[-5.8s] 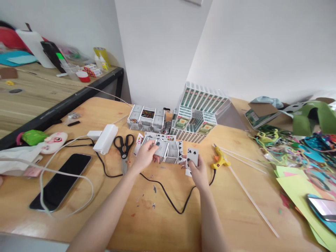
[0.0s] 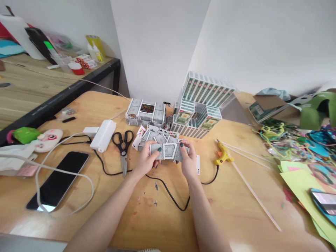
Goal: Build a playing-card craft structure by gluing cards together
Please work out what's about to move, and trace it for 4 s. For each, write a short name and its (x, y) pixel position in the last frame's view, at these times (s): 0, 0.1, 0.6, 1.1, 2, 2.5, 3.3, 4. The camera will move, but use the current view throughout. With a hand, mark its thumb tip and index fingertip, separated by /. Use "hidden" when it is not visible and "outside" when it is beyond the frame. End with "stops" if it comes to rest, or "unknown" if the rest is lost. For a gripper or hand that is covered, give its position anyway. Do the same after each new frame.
folded grey card sleeve: (156, 151) (156, 152) (157, 154) (157, 155) (156, 156) (157, 157) (157, 157) (159, 158)
spade playing card with grey back: (169, 151) (168, 152) (169, 154) (169, 154) (167, 157) (167, 157) stops
folded grey card sleeve: (180, 152) (179, 153) (180, 154) (181, 155) (179, 156) (178, 157) (177, 158) (173, 158)
left hand: (160, 150)/(157, 145) (160, 151)/(157, 146) (160, 153)/(157, 147) (161, 153)/(158, 149) (160, 151)/(159, 150) (161, 151)/(159, 150) (162, 152)/(159, 151) (165, 153)/(162, 152)
right hand: (182, 145)/(180, 144) (183, 145)/(180, 143) (184, 146)/(180, 144) (183, 146)/(178, 145) (177, 149)/(174, 148) (176, 149)/(173, 149) (175, 149)/(172, 149) (172, 150)/(170, 150)

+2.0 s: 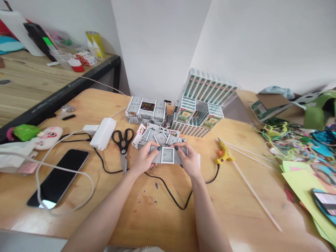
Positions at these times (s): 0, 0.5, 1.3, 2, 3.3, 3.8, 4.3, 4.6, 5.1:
folded grey card sleeve: (156, 155) (157, 155) (158, 156) (159, 157) (155, 148) (152, 152) (152, 152) (148, 152) (146, 154)
folded grey card sleeve: (180, 155) (179, 156) (177, 157) (174, 157) (168, 154) (162, 158) (161, 159) (159, 160) (155, 163)
left hand: (161, 149)/(159, 148) (161, 150)/(159, 148) (163, 150)/(160, 150) (165, 151)/(162, 150) (151, 142)/(154, 140) (151, 142)/(152, 141) (153, 143)/(154, 142) (146, 142)/(149, 138) (142, 142)/(139, 148)
right hand: (178, 147)/(174, 147) (177, 148)/(174, 148) (175, 148)/(172, 148) (173, 149)/(171, 149) (162, 161)/(167, 146) (156, 165)/(160, 149) (157, 164)/(162, 150) (154, 166)/(159, 151) (149, 169)/(155, 155)

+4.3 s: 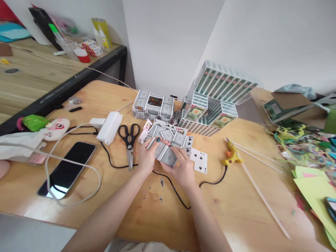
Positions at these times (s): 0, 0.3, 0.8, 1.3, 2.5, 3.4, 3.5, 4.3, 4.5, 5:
folded grey card sleeve: (160, 150) (155, 149) (153, 151) (156, 151) (171, 148) (171, 151) (169, 147) (164, 151) stops
folded grey card sleeve: (169, 157) (166, 158) (162, 160) (166, 161) (170, 162) (184, 141) (185, 143) (176, 157) stops
left hand: (161, 140)/(161, 139) (154, 139)/(156, 135) (149, 138)/(146, 144) (153, 138)/(152, 145) (170, 147)/(167, 152) (170, 147)/(168, 151) (169, 147)/(167, 147) (160, 140)/(165, 143) (160, 140)/(165, 143) (159, 142)/(165, 146)
right hand: (164, 162)/(169, 148) (161, 164)/(167, 149) (156, 166)/(162, 152) (160, 165)/(166, 153) (178, 150)/(177, 158) (181, 149)/(179, 152) (180, 150)/(177, 150) (171, 163)/(175, 146) (170, 164)/(174, 147) (170, 165)/(173, 149)

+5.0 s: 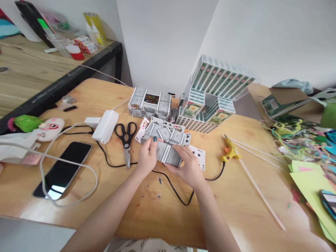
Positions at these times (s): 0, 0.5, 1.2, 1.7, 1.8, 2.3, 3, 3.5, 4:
folded grey card sleeve: (161, 151) (162, 152) (161, 145) (161, 156) (161, 156) (162, 157) (166, 160) (163, 156) (163, 155)
folded grey card sleeve: (173, 156) (173, 157) (168, 161) (176, 152) (177, 152) (177, 153) (181, 155) (177, 152) (177, 148)
left hand: (156, 140)/(162, 144) (157, 141)/(162, 144) (162, 144)/(162, 135) (168, 154)/(170, 148) (169, 154)/(171, 149) (170, 154)/(172, 149) (175, 156)/(170, 156) (172, 151)/(167, 152) (172, 151)/(169, 152)
right hand: (167, 163)/(170, 147) (168, 163)/(170, 148) (167, 160)/(160, 156) (181, 146)/(178, 148) (181, 146)/(177, 146) (185, 143)/(179, 140) (190, 136)/(187, 148) (178, 143)/(175, 137) (178, 144)/(175, 140)

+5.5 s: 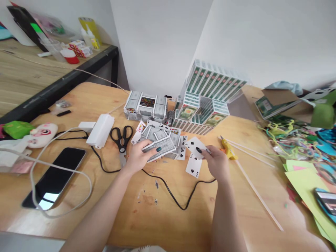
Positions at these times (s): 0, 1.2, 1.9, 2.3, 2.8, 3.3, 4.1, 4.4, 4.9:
folded grey card sleeve: (152, 152) (154, 158) (155, 161) (156, 162) (154, 160) (153, 159) (153, 160) (155, 161) (151, 147)
folded grey card sleeve: (167, 146) (169, 157) (171, 161) (172, 163) (169, 160) (169, 159) (169, 160) (170, 161) (167, 143)
spade playing card with grey back: (196, 148) (188, 158) (188, 162) (190, 163) (187, 159) (186, 159) (183, 160) (183, 160) (184, 138)
left hand: (159, 151)/(155, 151) (161, 156)/(158, 157) (164, 161)/(160, 160) (164, 162)/(160, 161) (163, 159)/(160, 158) (165, 158)/(159, 158) (163, 160)/(159, 160) (164, 160)/(160, 160) (157, 149)/(158, 146)
right hand: (201, 150)/(199, 152) (197, 156)/(189, 161) (197, 158)/(189, 162) (193, 158)/(186, 160) (191, 154)/(184, 156) (190, 153)/(184, 156) (184, 155)/(179, 158) (183, 155)/(179, 159) (200, 138)/(189, 141)

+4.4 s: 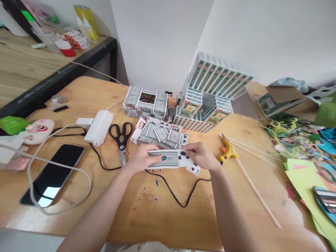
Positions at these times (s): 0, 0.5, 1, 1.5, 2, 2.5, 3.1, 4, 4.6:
folded grey card sleeve: (155, 159) (151, 145) (154, 138) (154, 144) (151, 139) (142, 139) (137, 136) (132, 135) (133, 136)
folded grey card sleeve: (171, 159) (168, 141) (169, 143) (170, 148) (167, 144) (158, 148) (153, 140) stops
spade playing card with grey back: (184, 158) (185, 135) (184, 149) (183, 151) (182, 148) (172, 154) (166, 143) stops
folded grey card sleeve: (175, 137) hidden hidden hidden hidden hidden (176, 137) (185, 143) (181, 148)
left hand: (164, 158)/(160, 158) (157, 147)/(159, 144) (152, 143)/(149, 124) (163, 150)/(153, 136) (157, 144)/(146, 130) (155, 143)/(151, 129) (152, 138)/(145, 128) (146, 136)/(145, 133) (147, 135)/(145, 139)
right hand: (184, 153)/(180, 157) (202, 137)/(191, 140) (183, 149)/(182, 145) (181, 147)/(182, 148) (181, 145)/(180, 144) (180, 154)/(168, 149) (175, 143)/(175, 133) (185, 146)/(189, 140) (180, 149)/(183, 142)

